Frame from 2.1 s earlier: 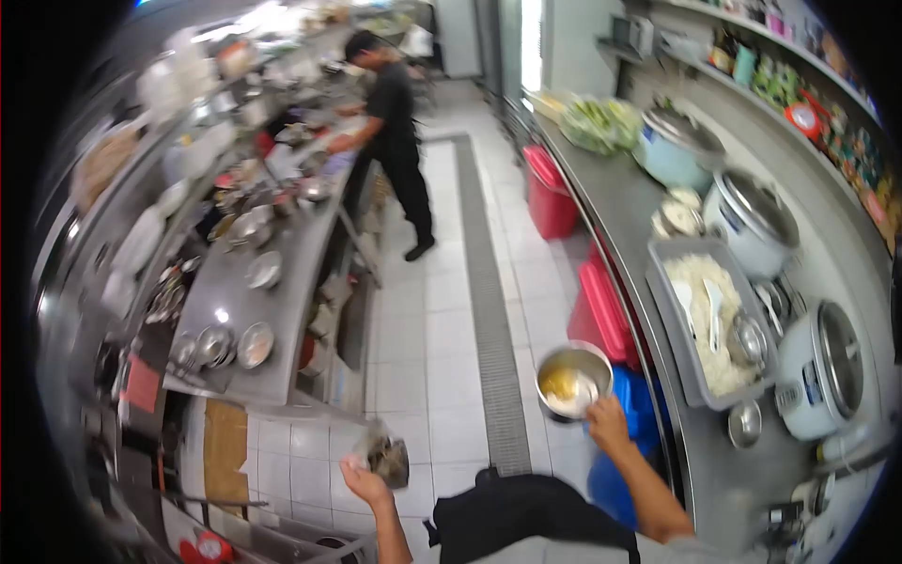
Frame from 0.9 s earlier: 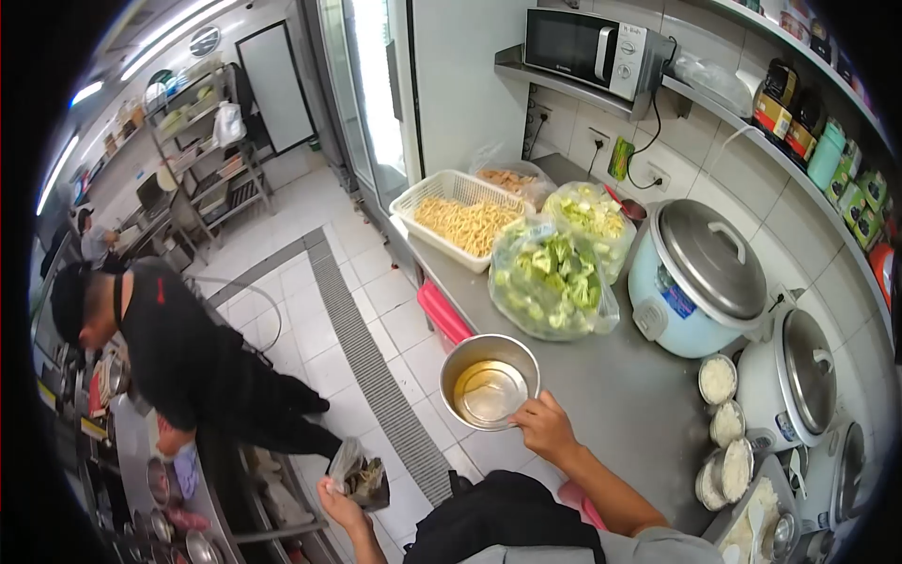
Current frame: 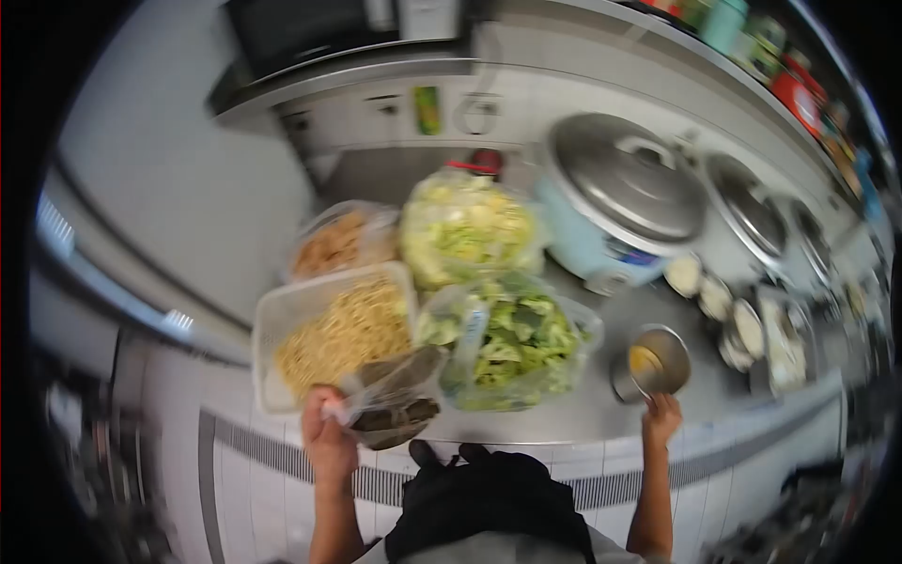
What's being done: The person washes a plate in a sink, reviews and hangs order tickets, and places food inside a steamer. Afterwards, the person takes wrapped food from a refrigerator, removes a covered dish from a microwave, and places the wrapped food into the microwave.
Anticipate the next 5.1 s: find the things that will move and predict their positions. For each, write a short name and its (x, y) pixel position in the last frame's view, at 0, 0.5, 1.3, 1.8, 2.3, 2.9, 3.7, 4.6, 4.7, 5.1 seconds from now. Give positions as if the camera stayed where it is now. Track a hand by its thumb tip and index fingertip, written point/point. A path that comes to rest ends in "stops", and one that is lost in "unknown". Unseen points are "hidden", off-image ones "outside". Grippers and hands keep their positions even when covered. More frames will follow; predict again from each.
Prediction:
small clear plastic bag: (390, 400) (512, 416) (577, 391) (581, 399) stops
microwave door: (313, 31) (313, 31) (313, 31) (268, 26) (150, 117) stops
translucent plastic dish cover: hidden hidden hidden hidden (264, 4) (304, 1) outside (246, 204) (259, 232) (231, 257)
white plate of sliced meat: hidden hidden hidden (403, 17) (403, 17) (399, 17) (384, 14) (335, 254) (333, 272) (364, 216)
left hand: (343, 422)/(337, 408) (480, 395)/(485, 383) (399, 20)/(351, 6) (290, 47)/(280, 46) (137, 214)/(122, 195) (182, 248)/(175, 235) (216, 284)/(213, 273) (214, 235)/(247, 225) (223, 261)/(249, 253) (197, 319)/(216, 300)
right hand: (651, 400)/(652, 394) (582, 436)/(597, 407) (614, 399)/(617, 390) (593, 348)/(604, 324) (286, 39)/(303, 40) (322, 11)/(333, 14) (329, 2)/(339, 1) (323, 230)/(330, 236) (335, 262)/(342, 266) (355, 231)/(361, 229)

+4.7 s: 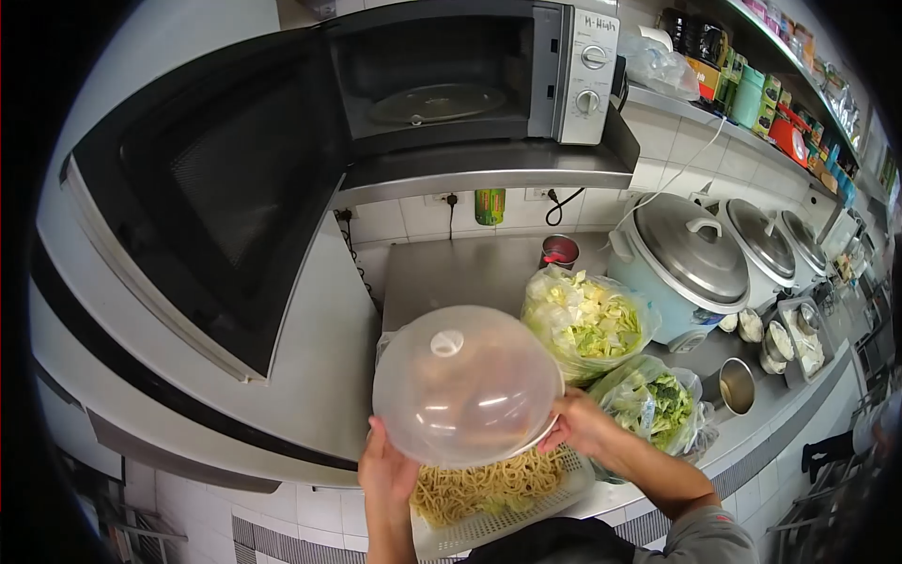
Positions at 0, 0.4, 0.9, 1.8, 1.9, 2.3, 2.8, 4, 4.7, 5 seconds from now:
small clear plastic bag: (682, 441) (682, 441) (682, 441) (682, 441) (678, 437) (673, 452) (676, 431) (680, 433) (666, 453) (681, 438)
leaf-wrapped rice dumpling: hidden hidden hidden hidden hidden hidden hidden hidden (699, 444) (716, 427)
leaf-wrapped rice dumpling: hidden hidden hidden hidden hidden hidden hidden hidden (706, 458) (724, 439)
translucent plastic dish cover: (467, 385) (420, 421) (441, 466) (605, 447) (673, 440) stops
white plate of sliced meat: (475, 395) (475, 326) (484, 285) (522, 278) stops
left hand: (369, 416)/(399, 399) (357, 498)/(367, 464) (398, 525)/(401, 504) (556, 440)/(552, 420) (640, 433)/(646, 417) (727, 423)/(738, 408) (708, 392)/(713, 394) (724, 408)/(728, 409) (710, 423)/(716, 411) (721, 419)/(729, 405)
right hand: (541, 395)/(530, 395) (500, 349)/(496, 345) (492, 302)/(488, 298) (729, 434)/(736, 422) (707, 443)/(717, 425) (707, 441)/(712, 435) (708, 443)/(715, 440) (723, 418)/(724, 414) (723, 437)/(720, 434) (720, 452)/(720, 445)

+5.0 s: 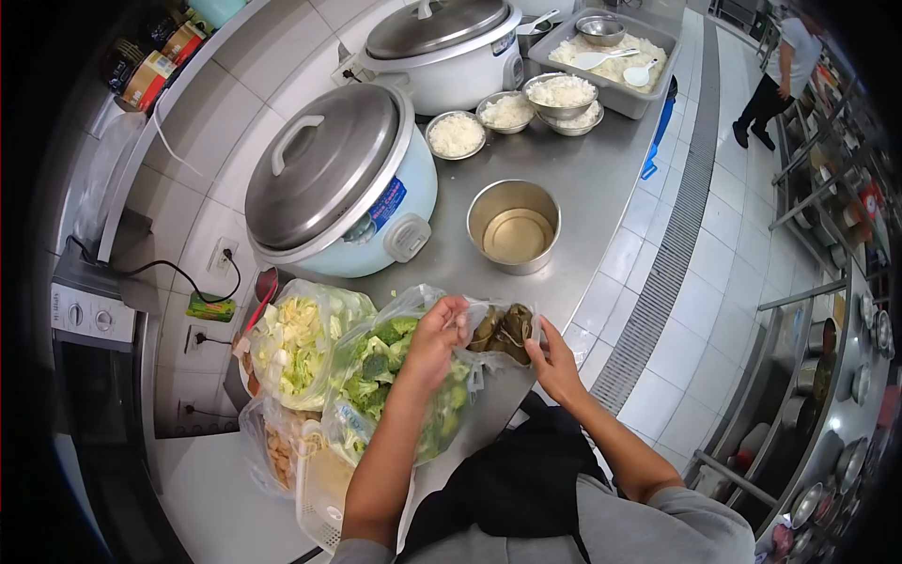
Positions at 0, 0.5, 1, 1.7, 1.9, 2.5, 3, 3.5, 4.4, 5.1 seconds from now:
small clear plastic bag: (498, 333) (499, 332) (499, 327) (508, 322) (506, 322) (501, 308) (511, 325) (496, 341) stops
leaf-wrapped rice dumpling: (485, 331) (485, 329) (508, 340) (502, 338) (499, 339) (494, 322) (475, 311) (319, 367) (178, 458) (100, 392)
leaf-wrapped rice dumpling: (516, 331) (519, 330) (526, 336) (523, 332) (522, 334) (514, 319) (521, 326) (514, 336) (520, 353) (452, 421)
left hand: (465, 334)/(463, 306) (465, 302)/(450, 310) (487, 337)/(487, 311) (499, 348)/(505, 343) (478, 342)/(486, 325) (492, 347)/(492, 303) (483, 332)/(469, 289) (291, 387)/(304, 362) (185, 475)/(170, 462) (106, 406)/(91, 388)
right hand: (537, 337)/(538, 320) (544, 321)/(540, 336) (513, 347)/(535, 315) (507, 338)/(521, 312) (510, 338)/(524, 313) (497, 335)/(516, 301) (542, 318)/(538, 312) (500, 362)/(508, 331) (513, 360)/(546, 325) (454, 432)/(456, 402)

